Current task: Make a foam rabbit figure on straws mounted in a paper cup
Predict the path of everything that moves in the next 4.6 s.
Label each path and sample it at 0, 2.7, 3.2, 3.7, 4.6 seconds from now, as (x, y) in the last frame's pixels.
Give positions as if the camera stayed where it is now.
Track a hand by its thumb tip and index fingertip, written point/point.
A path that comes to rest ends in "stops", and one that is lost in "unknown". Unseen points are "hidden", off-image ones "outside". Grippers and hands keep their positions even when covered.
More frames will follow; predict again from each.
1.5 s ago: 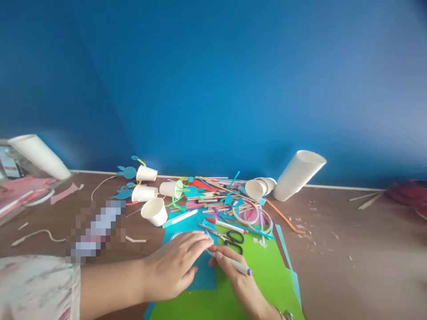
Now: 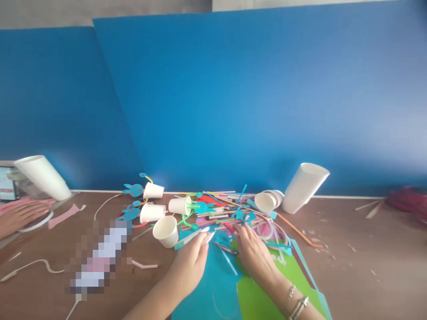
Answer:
white marker with red end: hidden (244, 282) (243, 283) (243, 281) (269, 248)
white marker with purple end: (204, 230) (205, 247) (205, 247) (205, 247) hidden
right hand: (239, 235)/(234, 235) (225, 273)/(235, 282) (225, 275)/(236, 283) (225, 269)/(235, 281) (255, 233)/(257, 247)

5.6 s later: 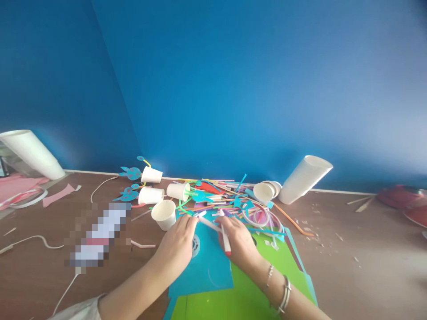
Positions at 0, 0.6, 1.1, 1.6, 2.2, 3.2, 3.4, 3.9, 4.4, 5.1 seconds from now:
white marker with red end: (225, 235) (265, 215) (259, 229) (251, 232) (195, 228) (251, 214) (242, 247) (241, 269) (240, 271) (238, 272)
white marker with purple end: (211, 224) (256, 205) (247, 212) (244, 222) (192, 175) (206, 200) (213, 217) (217, 238) stops
left hand: (186, 232)/(200, 224) (227, 212)/(229, 214) (230, 222)/(231, 222) (225, 222)/(225, 227) (188, 182)/(194, 179) (199, 210)/(202, 208) (206, 227)/(208, 224) (207, 236)/(210, 233) stops
right hand: (223, 234)/(217, 223) (249, 209)/(254, 204) (237, 217)/(243, 217) (230, 222)/(236, 224) (197, 221)/(190, 219) (238, 202)/(232, 209) (235, 232)/(229, 248) (223, 263)/(230, 267) (223, 266)/(230, 271) (223, 268)/(229, 272)

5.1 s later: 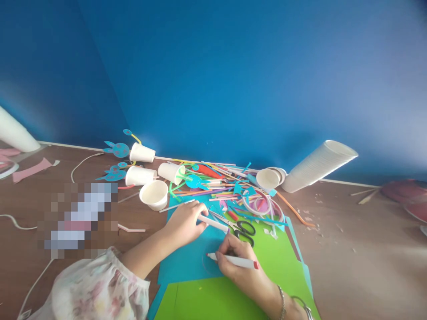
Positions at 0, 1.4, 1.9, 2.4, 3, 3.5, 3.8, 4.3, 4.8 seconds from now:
white marker with red end: (234, 260) (238, 261) (238, 262) (236, 262) (234, 260) (250, 250) (250, 261) (246, 263) (246, 263)
right hand: (217, 256)/(224, 260) (222, 255)/(227, 258) (222, 256)/(227, 260) (219, 258)/(225, 262) (216, 256)/(223, 260) (229, 239)/(235, 247) (228, 251)/(237, 258) (224, 254)/(234, 261) (225, 252)/(234, 260)

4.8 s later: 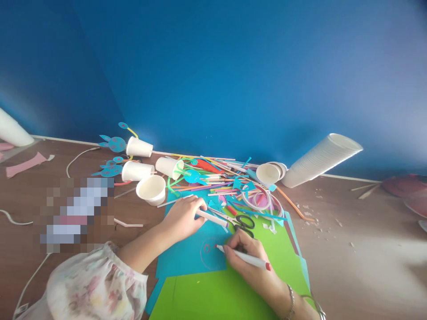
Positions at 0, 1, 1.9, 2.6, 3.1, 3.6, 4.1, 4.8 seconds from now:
white marker with red end: (244, 257) (248, 259) (244, 258) (240, 258) (236, 259) stops
left hand: (202, 217)/(205, 213) (202, 217)/(205, 213) (202, 217)/(205, 213) (202, 216)/(205, 212) (209, 223)/(205, 212) (209, 229)/(205, 213) (210, 229)/(205, 212) unknown
right hand: (223, 247)/(233, 254) (228, 250)/(238, 256) (223, 249)/(233, 256) (221, 247)/(229, 254) (217, 253)/(225, 256) stops

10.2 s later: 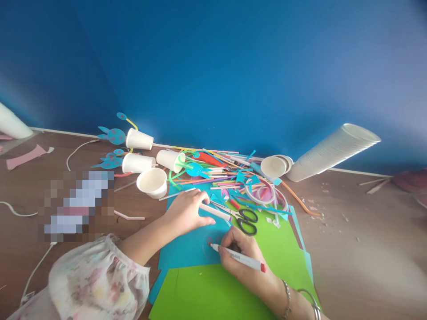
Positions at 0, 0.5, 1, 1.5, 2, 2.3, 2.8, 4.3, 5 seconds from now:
white marker with red end: (238, 256) (239, 256) (238, 250) (236, 250) (236, 250) (236, 248) (234, 251) (249, 251) (250, 250)
right hand: (218, 250)/(227, 252) (219, 247)/(228, 251) (218, 241)/(226, 246) (217, 243)/(225, 247) (216, 243)/(225, 248) (216, 240)/(225, 247) (213, 243)/(223, 248) (225, 241)/(235, 248) (226, 241)/(236, 247)

